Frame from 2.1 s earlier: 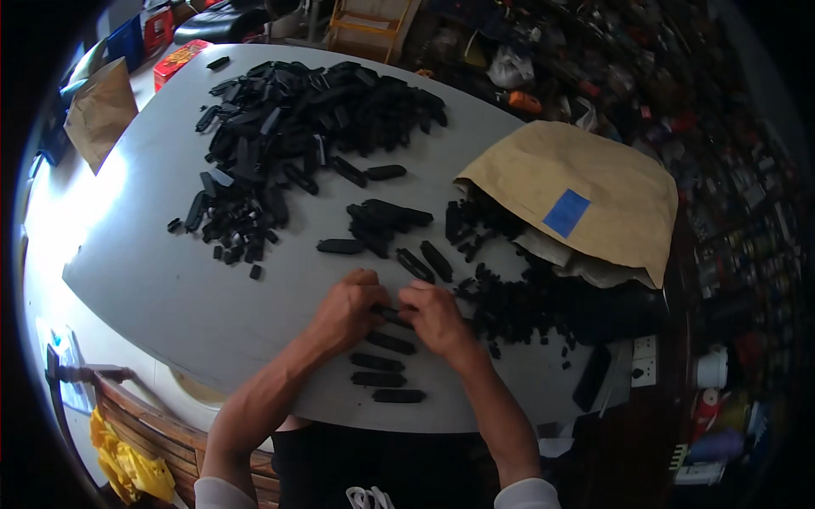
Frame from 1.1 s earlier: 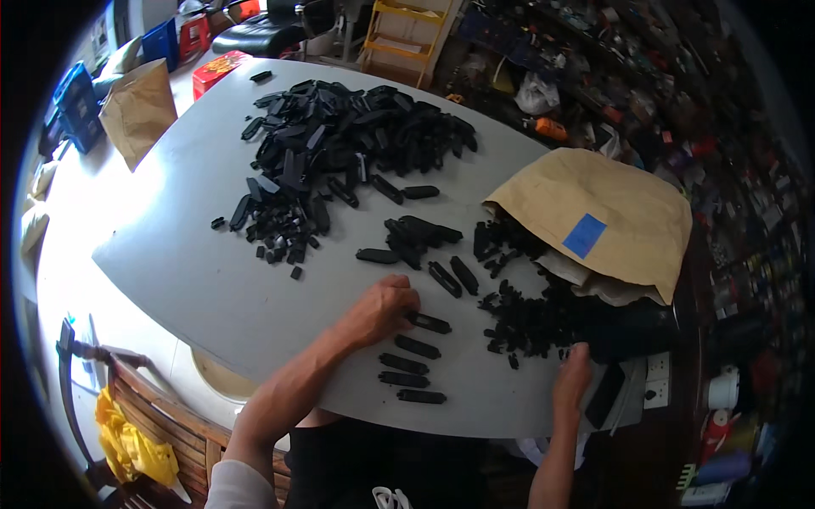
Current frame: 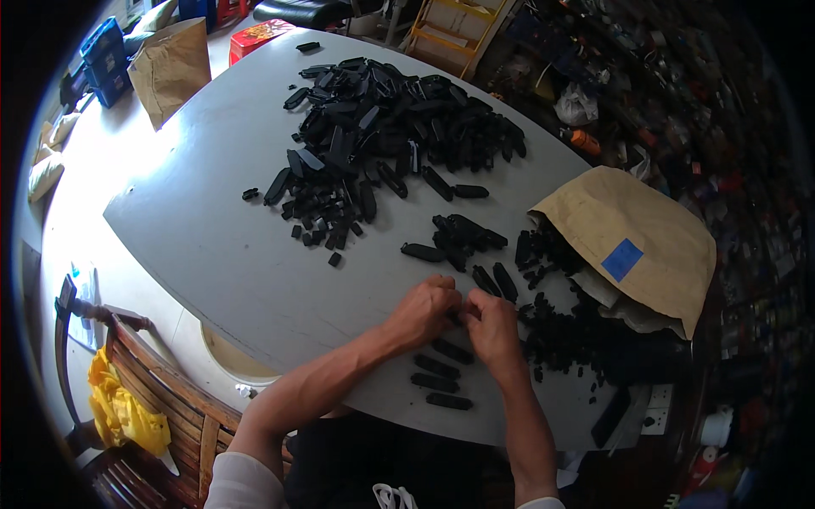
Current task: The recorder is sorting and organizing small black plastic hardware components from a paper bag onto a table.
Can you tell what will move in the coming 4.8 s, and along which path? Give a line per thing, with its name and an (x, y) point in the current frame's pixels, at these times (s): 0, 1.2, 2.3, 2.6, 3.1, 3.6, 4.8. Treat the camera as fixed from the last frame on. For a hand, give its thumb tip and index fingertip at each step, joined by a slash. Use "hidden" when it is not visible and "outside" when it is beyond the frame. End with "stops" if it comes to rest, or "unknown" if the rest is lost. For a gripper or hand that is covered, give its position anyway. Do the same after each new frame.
black oblong plastic casing: (456, 318) (456, 341) stops
black oblong plastic casing: (485, 281) (485, 289) (460, 311) (464, 314) (456, 313) (460, 317) (457, 311)
left hand: (450, 326)/(451, 314) (473, 286)/(485, 274) (449, 318)/(452, 304) (452, 318)/(456, 304) (448, 323)/(458, 310) (443, 323)/(453, 305) (449, 319)/(454, 306)
right hand: (465, 309)/(470, 308) (529, 373)/(533, 368) (469, 310)/(470, 307) (480, 313)/(485, 305) (469, 309)/(468, 308) (583, 380)/(587, 374) (463, 307)/(466, 309)

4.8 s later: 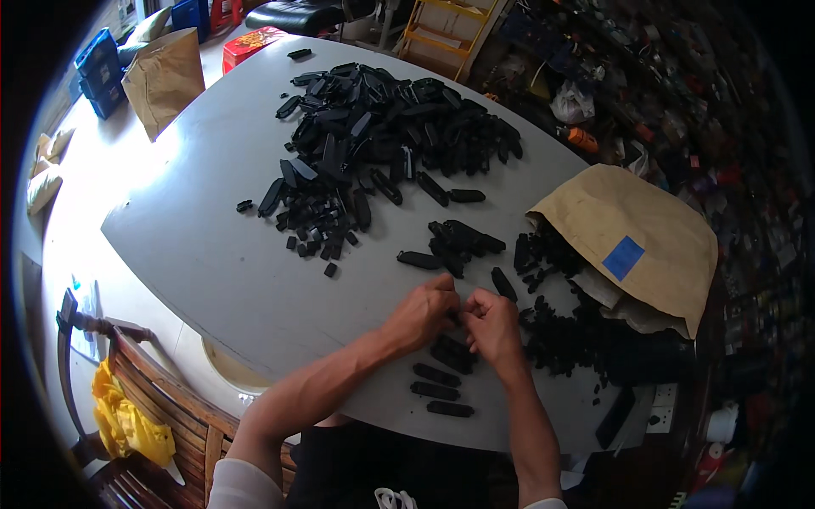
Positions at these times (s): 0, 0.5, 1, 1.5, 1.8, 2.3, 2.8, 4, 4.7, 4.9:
black oblong plastic casing: (456, 317) (457, 321) (467, 328) (461, 323) (456, 324) (462, 320) (460, 322) (460, 333) stops
black oblong plastic casing: (504, 284) (504, 284) (504, 284) (504, 284) (504, 284) (504, 284) (504, 284) (502, 290) (475, 303) (477, 300)
left hand: (449, 326)/(453, 312) (444, 328)/(451, 316) (442, 327)/(449, 312) (443, 327)/(449, 311) (450, 325)/(449, 313) (450, 325)/(449, 312) (450, 326)/(451, 315) (488, 286)/(495, 280) (453, 306)/(458, 292) (456, 305)/(457, 295)
right hand: (462, 313)/(465, 315) (461, 317)/(478, 312) (455, 321)/(468, 319) (469, 317)/(482, 317) (459, 318)/(472, 318) (464, 312)/(469, 314) (463, 318)/(481, 322) (528, 322)/(530, 311) (490, 312)/(492, 301) (482, 304)/(484, 291)

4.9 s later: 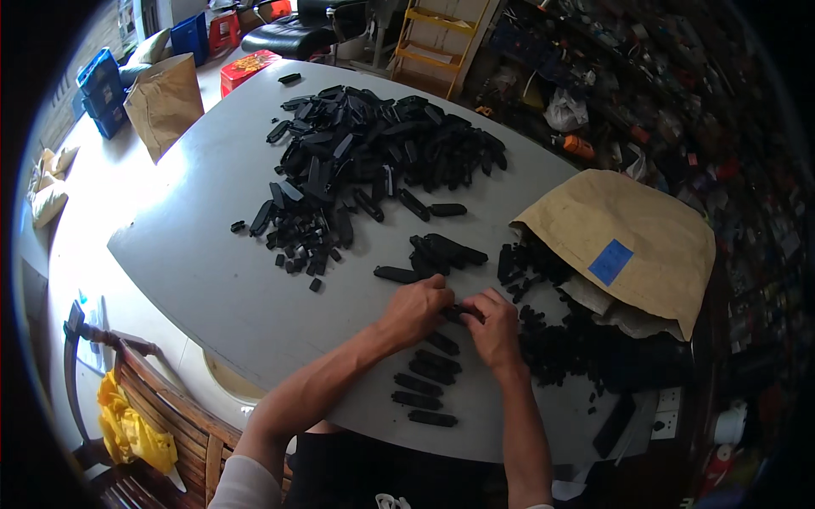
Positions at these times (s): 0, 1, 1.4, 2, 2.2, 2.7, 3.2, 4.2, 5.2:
black oblong plastic casing: (460, 310) (460, 318) (458, 317) (453, 317) (453, 321) (445, 320) (455, 327) (446, 318) (441, 333)
left hand: (441, 317)/(442, 307) (440, 312)/(440, 310) (440, 315)/(440, 310) (439, 317)/(438, 310) (438, 319)/(439, 313) (429, 324)/(437, 313) (426, 327)/(435, 314) (438, 330)/(439, 314) (402, 317)/(413, 306)
right hand: (467, 314)/(468, 302) (472, 322)/(472, 313) (472, 322)/(472, 313) (475, 325)/(472, 325) (472, 327)/(476, 325) (460, 324)/(453, 318) (587, 414)/(596, 411) (452, 317)/(454, 317) (493, 319)/(496, 311)

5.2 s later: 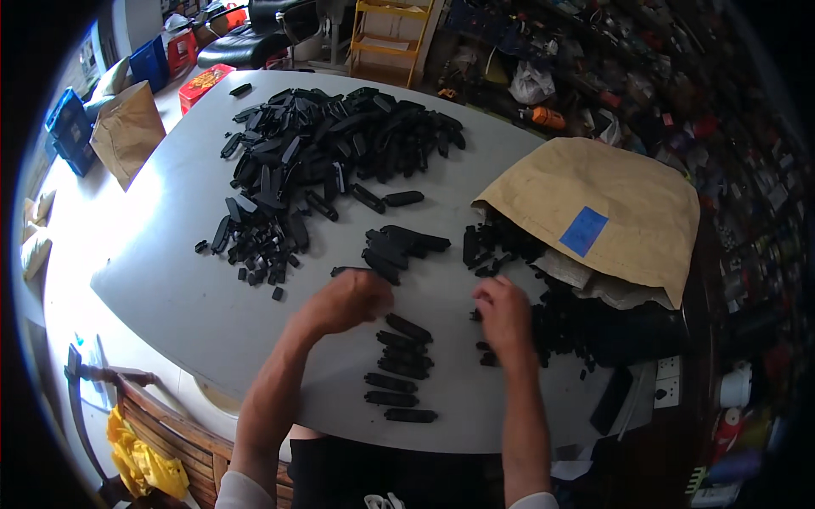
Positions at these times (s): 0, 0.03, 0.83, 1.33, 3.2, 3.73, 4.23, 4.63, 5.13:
black oblong plastic casing: (348, 271) (351, 272) (422, 283) (420, 290) (413, 297) stops
left hand: (373, 314)/(382, 302) (369, 307)/(378, 295) (411, 284)/(415, 272) (406, 297)/(408, 285) (398, 305)/(407, 286) stops
right hand: (468, 306)/(470, 297) (480, 306)/(481, 296) (455, 307)/(463, 298) (437, 298)/(433, 285) (489, 330)/(490, 321) (537, 343)/(543, 330) (561, 349)/(572, 328) (540, 383)/(544, 375) (511, 393)/(518, 391)

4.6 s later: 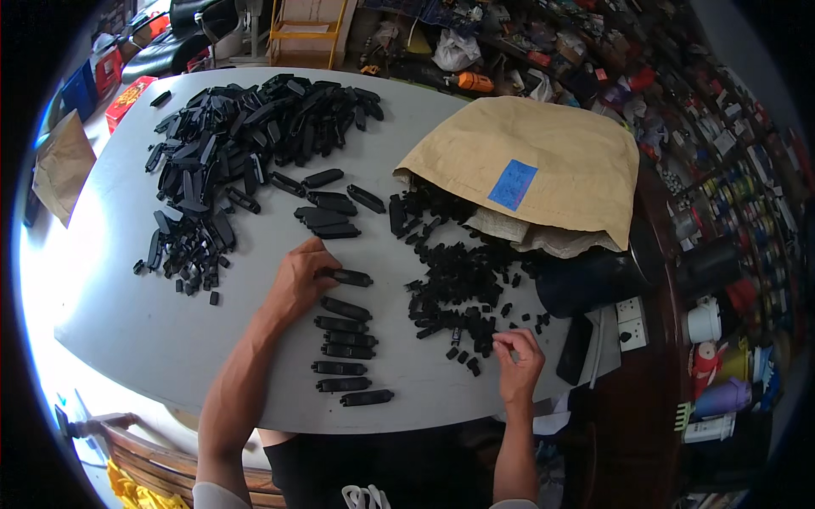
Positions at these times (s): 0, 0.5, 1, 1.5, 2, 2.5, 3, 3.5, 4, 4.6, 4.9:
black oblong plastic casing: (346, 276) (348, 276) (346, 279) (336, 273) (341, 277) (342, 297) stops
black oblong plastic casing: (335, 232) (335, 232) (335, 232) (335, 232) (335, 232) (336, 233) (343, 257) (332, 255) (323, 252) (327, 254) (330, 261)
left hand: (331, 286)/(337, 267) (335, 285)/(338, 266) (334, 286)/(335, 271) (339, 285)/(341, 270) (333, 286)/(332, 273) (325, 247)/(327, 233) (338, 257)/(337, 243) (320, 265)/(321, 245) (326, 263)/(323, 249) (327, 264)/(325, 252) (321, 270)/(325, 255)
right hand: (495, 344)/(497, 335) (468, 358)/(474, 355) (396, 282)/(394, 284) (352, 268)/(356, 264) (348, 280)/(362, 270) (420, 243)/(426, 234) (428, 242)/(429, 231) (376, 245)/(380, 235) (340, 251)/(338, 241) (350, 252)/(347, 244) (348, 252)/(351, 246)

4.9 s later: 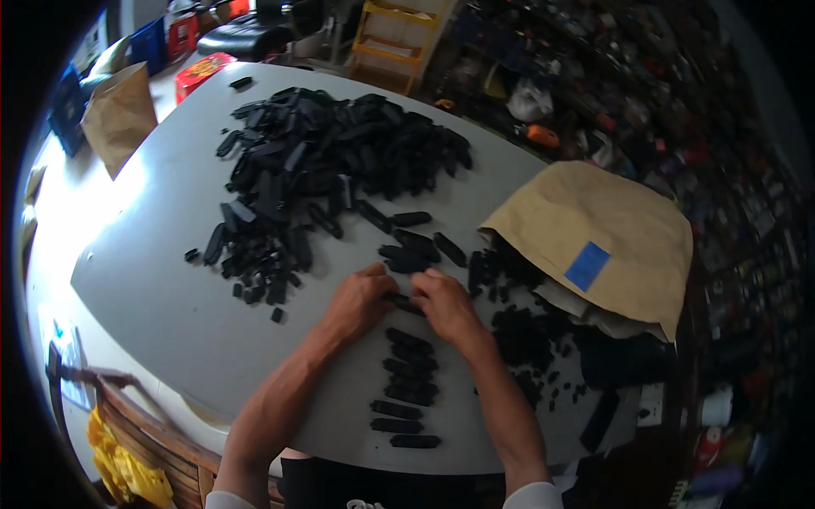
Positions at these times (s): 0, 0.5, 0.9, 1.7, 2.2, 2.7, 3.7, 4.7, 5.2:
black oblong plastic casing: (405, 303) (413, 307) (411, 302) (412, 306) (409, 307) (404, 302) (408, 303) (405, 329) (405, 329)
black oblong plastic casing: (406, 265) (406, 265) (406, 265) (406, 265) (406, 265) (406, 265) (406, 265) (421, 270) (419, 277)
right hand: (419, 296)/(424, 291) (453, 304)/(454, 300) (529, 374)/(533, 368) (440, 309)/(437, 304) (432, 298)/(428, 293) (410, 292)/(416, 295) (407, 304)/(427, 297) (500, 311)/(499, 303) (489, 307)/(487, 302)

